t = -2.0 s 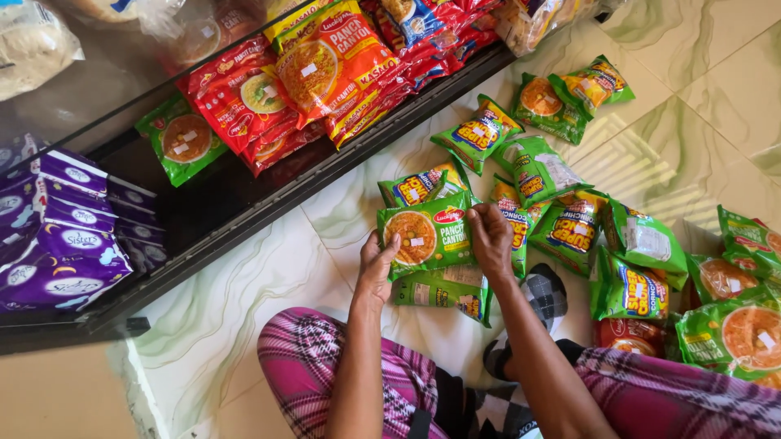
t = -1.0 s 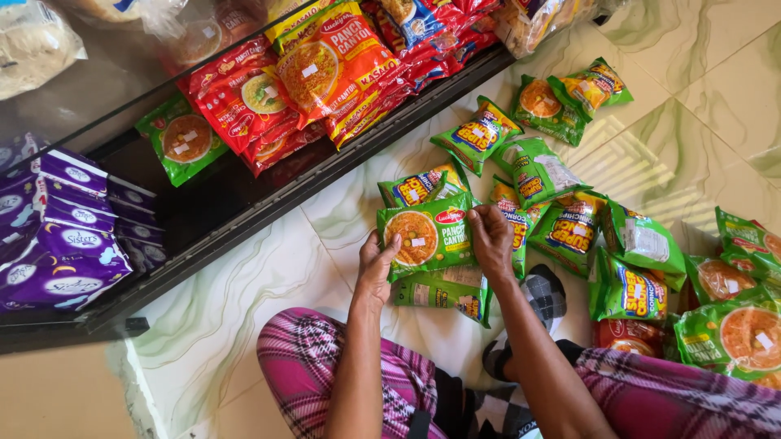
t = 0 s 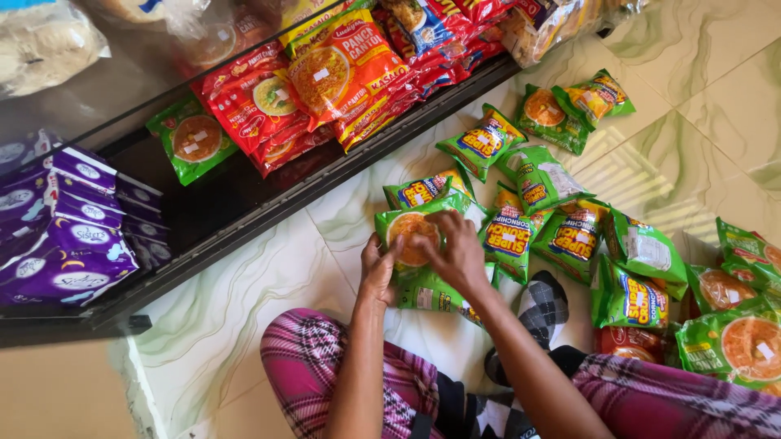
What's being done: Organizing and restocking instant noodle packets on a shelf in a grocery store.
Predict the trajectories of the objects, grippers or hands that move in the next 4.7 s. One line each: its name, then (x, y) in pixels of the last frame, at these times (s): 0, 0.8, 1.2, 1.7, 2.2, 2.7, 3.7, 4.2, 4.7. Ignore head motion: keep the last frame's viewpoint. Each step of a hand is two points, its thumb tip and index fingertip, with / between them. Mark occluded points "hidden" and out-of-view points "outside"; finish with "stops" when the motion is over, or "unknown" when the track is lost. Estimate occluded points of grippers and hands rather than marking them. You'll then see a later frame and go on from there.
green Pancit Canton noodle packet: (425, 235) (451, 213) (433, 226) (434, 233) (430, 242) (429, 244) (427, 249) (425, 243) (429, 232)
left hand: (401, 236)/(399, 225) (387, 234)/(399, 218) (402, 235)/(402, 224) (400, 230)/(400, 228) (417, 235)/(411, 226) (397, 227)/(403, 227) (410, 233)/(409, 227) (390, 224)/(400, 222) (402, 244)/(393, 235)
right hand: (415, 240)/(429, 219) (472, 218)/(463, 192) (468, 215)/(458, 204) (467, 211)/(462, 213) (452, 224)/(449, 217) (463, 214)/(454, 221) (441, 225)/(439, 221) (462, 209)/(453, 217) (472, 214)/(466, 208)

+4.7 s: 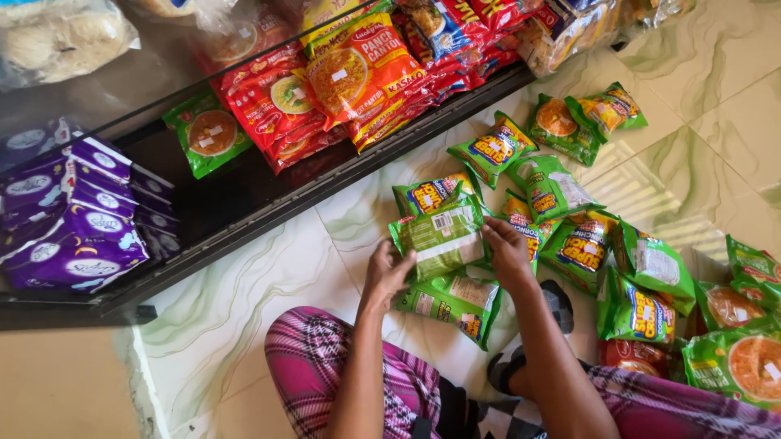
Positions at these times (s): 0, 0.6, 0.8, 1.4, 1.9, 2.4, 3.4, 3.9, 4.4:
green Pancit Canton noodle packet: (442, 240) (444, 239) (448, 241) (443, 244) (441, 246) (445, 245) (441, 257) stops
left hand: (414, 251)/(405, 241) (408, 253)/(405, 241) (415, 255)/(411, 247) (409, 258)/(407, 244) (417, 260)/(416, 255) (414, 264)/(418, 255) (390, 242)/(395, 233) (409, 249)/(410, 244) (413, 240)/(412, 246)
right hand: (485, 225)/(479, 219) (489, 227)/(492, 230) (489, 231)/(493, 231) (485, 234)/(490, 231) (483, 238)/(489, 229) (484, 241)/(483, 232) (482, 237)/(484, 210) (466, 250)/(467, 230) (479, 230)/(471, 230)

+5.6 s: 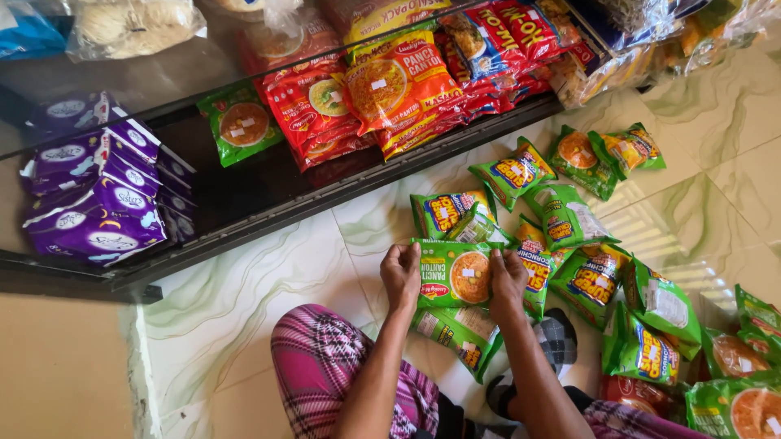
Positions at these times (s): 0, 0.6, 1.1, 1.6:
left hand: (417, 244)/(415, 258) (377, 235)/(383, 243) (427, 259)/(424, 261) (421, 251)/(416, 262)

